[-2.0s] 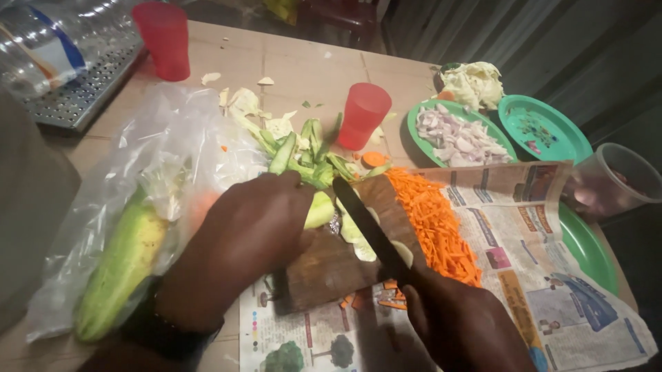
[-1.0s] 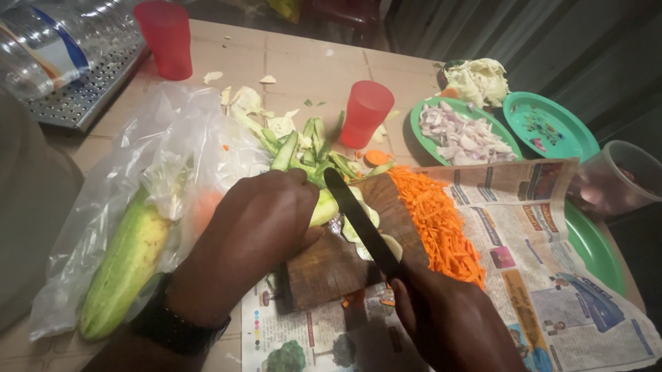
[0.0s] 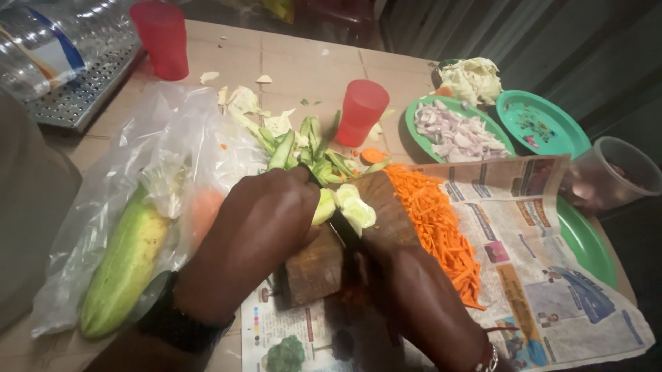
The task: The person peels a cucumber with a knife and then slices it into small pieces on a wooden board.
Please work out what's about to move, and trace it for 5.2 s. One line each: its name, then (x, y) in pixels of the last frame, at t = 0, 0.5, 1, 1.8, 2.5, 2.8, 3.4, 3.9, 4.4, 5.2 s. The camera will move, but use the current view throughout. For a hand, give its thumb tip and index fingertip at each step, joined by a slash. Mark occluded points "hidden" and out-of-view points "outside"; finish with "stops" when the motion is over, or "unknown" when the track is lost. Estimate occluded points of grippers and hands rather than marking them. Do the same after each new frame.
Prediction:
dark-bladed kitchen knife: (342, 226) (385, 238) (372, 237) (351, 218) (364, 247) (379, 235) (366, 230) (348, 228) (377, 247) (370, 236)
left hand: (308, 230)/(297, 222) (318, 232)/(304, 213) (315, 231)/(302, 214) (317, 231)/(303, 219) (316, 227)/(304, 212) (322, 231)/(306, 210) (325, 233)/(308, 211) (325, 234)/(314, 214) (311, 231)/(312, 203) (319, 230)/(303, 211)
right hand: (360, 259)/(361, 262) (412, 296)/(408, 268) (393, 288)/(395, 267) (365, 259)/(364, 242) (400, 300)/(391, 278) (402, 289)/(401, 259) (388, 281)/(385, 257) (365, 262)/(361, 260) (409, 298)/(405, 277) (396, 291)/(391, 270)

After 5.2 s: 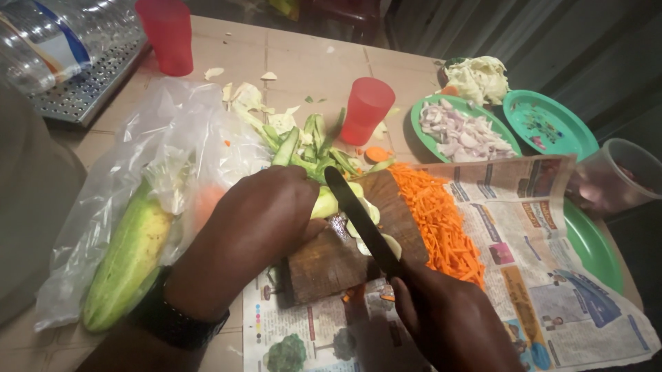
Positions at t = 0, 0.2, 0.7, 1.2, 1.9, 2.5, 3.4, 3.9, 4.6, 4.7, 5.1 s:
dark-bladed kitchen knife: (370, 235) (362, 227) (342, 226) (385, 242) (371, 233) (351, 227) (371, 236) (369, 236) (357, 225) (348, 223) (359, 241)
right hand: (396, 290)/(391, 268) (387, 280)/(381, 267) (357, 263)/(353, 275) (409, 296)/(405, 269) (391, 287)/(389, 261) (371, 272)/(363, 264) (393, 292)/(394, 270) (395, 294)/(392, 268) (379, 279)/(372, 271) (367, 271)/(362, 270) (392, 302)/(382, 281)

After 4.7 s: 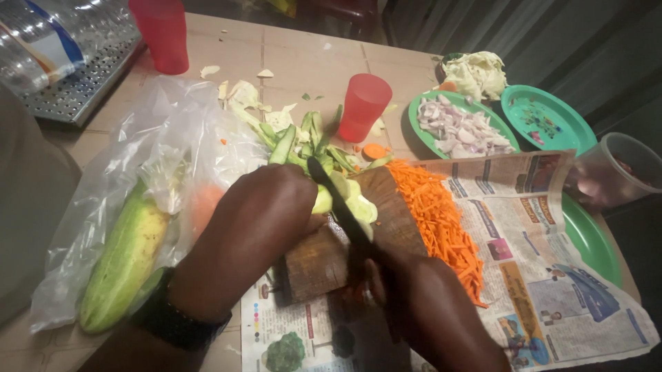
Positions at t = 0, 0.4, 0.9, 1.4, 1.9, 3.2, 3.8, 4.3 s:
dark-bladed kitchen knife: (349, 220) (360, 239) (364, 234) (356, 227) (355, 243) (356, 227) (357, 240) (380, 226)
left hand: (318, 226)/(296, 215) (319, 222)/(302, 210) (313, 228)/(311, 204) (308, 219)/(299, 209) (313, 223)/(306, 204) (313, 224)/(306, 208) (315, 223)/(304, 209) (313, 226)/(314, 197)
right hand: (368, 269)/(362, 268) (393, 299)/(383, 279) (385, 288)/(383, 264) (378, 281)/(376, 270) (381, 297)/(378, 271) (378, 280)/(379, 273) (387, 291)/(380, 270) (400, 264)/(393, 272)

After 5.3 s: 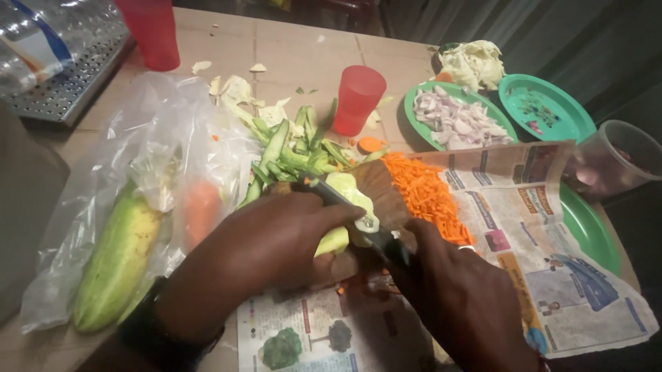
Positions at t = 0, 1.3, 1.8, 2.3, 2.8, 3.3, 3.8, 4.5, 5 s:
dark-bladed kitchen knife: (370, 228) (393, 226) (428, 209) (367, 223) (361, 227) (340, 218) (352, 242) (363, 230) (342, 232)
peeled cucumber: (328, 243) (320, 225) (329, 218) (309, 195) stops
left hand: (343, 265)/(355, 215) (334, 250)/(364, 192) (323, 244)/(344, 186) (305, 218)/(303, 177) (303, 219)/(303, 178) (303, 218)/(302, 183) (304, 217)/(298, 185) (305, 218)/(300, 187) (300, 219)/(300, 186)
right hand: (386, 260)/(408, 227) (417, 256)/(408, 262) (450, 246)/(443, 241) (395, 283)/(395, 252) (385, 283)/(390, 264) (360, 260)/(360, 257) (388, 297)/(386, 277) (397, 294)/(400, 266) (363, 273)/(361, 259)

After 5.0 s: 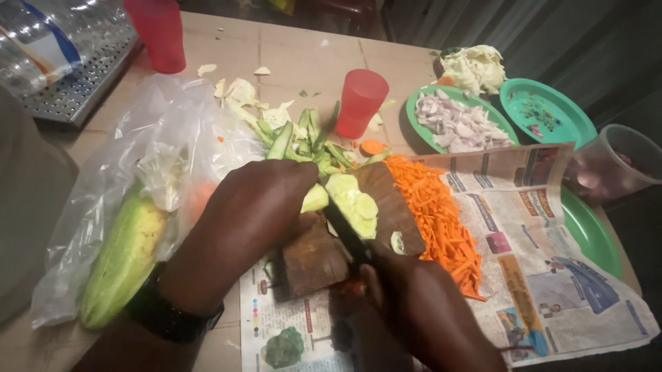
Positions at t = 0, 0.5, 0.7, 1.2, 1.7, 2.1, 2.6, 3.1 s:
dark-bladed kitchen knife: (346, 234) (376, 240) (370, 232) (361, 229) (365, 245) (364, 235) (347, 240) (382, 230)
left hand: (305, 221)/(306, 189) (311, 219)/(302, 190) (310, 223)/(304, 190) (317, 220)/(322, 178) (317, 219)/(307, 194) (317, 221)/(311, 190) (317, 221)/(316, 191) (305, 226)/(314, 186)
right hand: (367, 275)/(365, 260) (407, 298)/(406, 266) (402, 296)/(405, 268) (387, 287)/(388, 282) (395, 306)/(398, 274) (393, 299)/(393, 267) (362, 282)/(364, 260) (406, 294)/(406, 265)

